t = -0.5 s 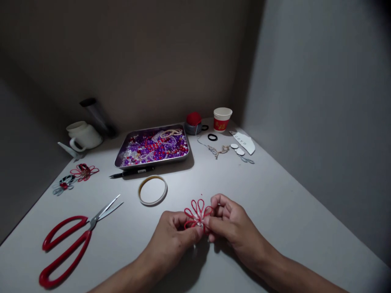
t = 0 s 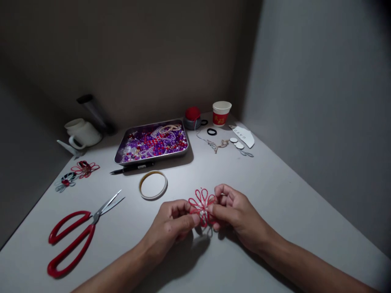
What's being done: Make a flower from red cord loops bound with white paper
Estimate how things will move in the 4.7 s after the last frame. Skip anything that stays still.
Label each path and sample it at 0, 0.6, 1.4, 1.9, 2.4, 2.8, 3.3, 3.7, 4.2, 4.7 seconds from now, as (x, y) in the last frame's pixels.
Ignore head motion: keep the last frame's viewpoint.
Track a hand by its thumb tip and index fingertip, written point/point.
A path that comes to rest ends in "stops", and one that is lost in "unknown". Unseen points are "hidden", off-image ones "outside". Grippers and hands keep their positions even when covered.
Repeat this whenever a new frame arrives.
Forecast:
red cord loop flower with white center: (203, 209) (199, 215) (198, 214) (198, 214) (200, 220) (200, 218) (203, 214) (207, 214) (202, 222) (201, 211)
left hand: (201, 217)/(196, 224) (200, 213)/(194, 226) (198, 211)/(193, 221) (198, 213)/(194, 223) (202, 218)/(198, 230) (201, 214)/(196, 228) (206, 214)/(203, 226) (203, 216)/(202, 214) (201, 215)/(196, 223) (197, 209)/(195, 217)
right hand: (205, 209)/(216, 200) (203, 206)/(205, 201) (203, 213)/(200, 215) (206, 217)/(205, 222) (199, 211)/(205, 217) (199, 211)/(208, 217) (202, 217)/(206, 219) (207, 217)/(208, 216) (202, 224)/(201, 230) (203, 214)/(205, 216)

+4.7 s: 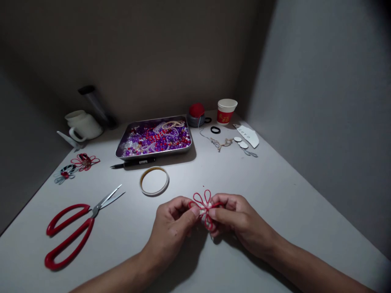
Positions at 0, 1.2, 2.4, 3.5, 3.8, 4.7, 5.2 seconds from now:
left hand: (200, 207)/(198, 216) (197, 237)/(213, 227) (202, 214)/(196, 226) (203, 213)/(200, 226) (210, 220)/(208, 230) (202, 214)/(199, 225) (207, 223)/(206, 220)
right hand: (206, 213)/(209, 215) (210, 222)/(211, 223) (205, 219)/(206, 219) (208, 215)/(208, 190) (212, 217)/(212, 192) (210, 210)/(221, 197) (217, 214)/(220, 193)

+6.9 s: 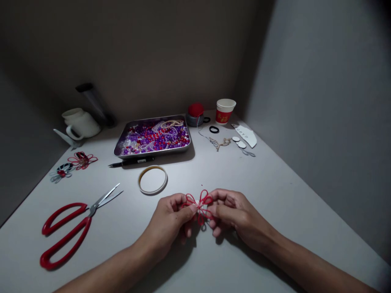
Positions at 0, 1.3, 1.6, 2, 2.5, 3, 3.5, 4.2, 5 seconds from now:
red cord loop flower with white center: (200, 208) (207, 213) (205, 219) (204, 216) (203, 218) (203, 218) (204, 215) (201, 220) (202, 213)
left hand: (202, 205)/(194, 214) (209, 214)/(202, 219) (204, 209)/(198, 219) (196, 212)/(197, 226) (194, 218)/(200, 214) (191, 223)/(196, 224) (193, 210)/(195, 216) (200, 211)/(197, 221) (196, 207)/(192, 220)
right hand: (207, 210)/(208, 207) (209, 210)/(210, 216) (207, 215)/(213, 220) (207, 210)/(205, 205) (210, 211)/(202, 216) (215, 205)/(209, 205) (206, 211)/(207, 196) (200, 213)/(202, 196) (201, 213)/(214, 200)

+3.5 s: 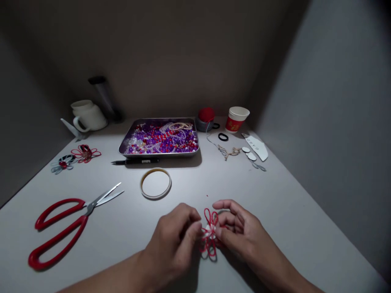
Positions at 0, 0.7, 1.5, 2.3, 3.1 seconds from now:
left hand: (198, 225)/(200, 231) (206, 227)/(202, 238) (202, 223)/(197, 236) (209, 229)/(203, 240) (212, 239)/(208, 244)
right hand: (212, 227)/(214, 209) (206, 230)/(209, 209) (208, 230)/(221, 216) (206, 229)/(222, 220) (212, 239)/(221, 222)

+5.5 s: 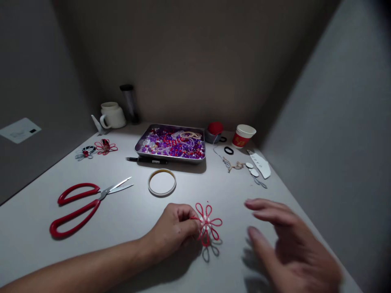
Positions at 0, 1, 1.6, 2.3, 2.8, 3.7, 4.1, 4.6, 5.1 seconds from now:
red cord loop flower with white center: (205, 222) (206, 226) (205, 227) (211, 234) (209, 237) (210, 233) (210, 233) (212, 231) (208, 228)
left hand: (203, 224)/(198, 231) (200, 229)/(197, 232) (202, 228)/(197, 232) (208, 229)/(204, 238) (211, 224)/(202, 238) (211, 220)/(204, 237) (203, 222)/(199, 238) (202, 212)/(199, 231) (209, 220)/(198, 232)

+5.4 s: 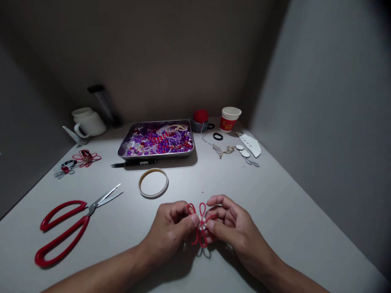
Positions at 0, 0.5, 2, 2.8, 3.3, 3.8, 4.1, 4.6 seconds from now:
red cord loop flower with white center: (202, 224) (203, 214) (202, 221) (206, 221) (207, 219) (203, 219) stops
left hand: (202, 215)/(194, 230) (187, 203)/(191, 220) (201, 220)/(197, 230) (207, 221)/(207, 231) (206, 221)/(204, 224) (201, 220)/(197, 225) (200, 225)/(201, 218) (198, 216)/(193, 229)
right hand: (204, 219)/(209, 207) (208, 210)/(218, 203) (204, 222)/(213, 208) (209, 218)/(214, 205) (210, 216)/(217, 205) (208, 219)/(210, 205) (207, 221)/(213, 209) (211, 217)/(210, 205)

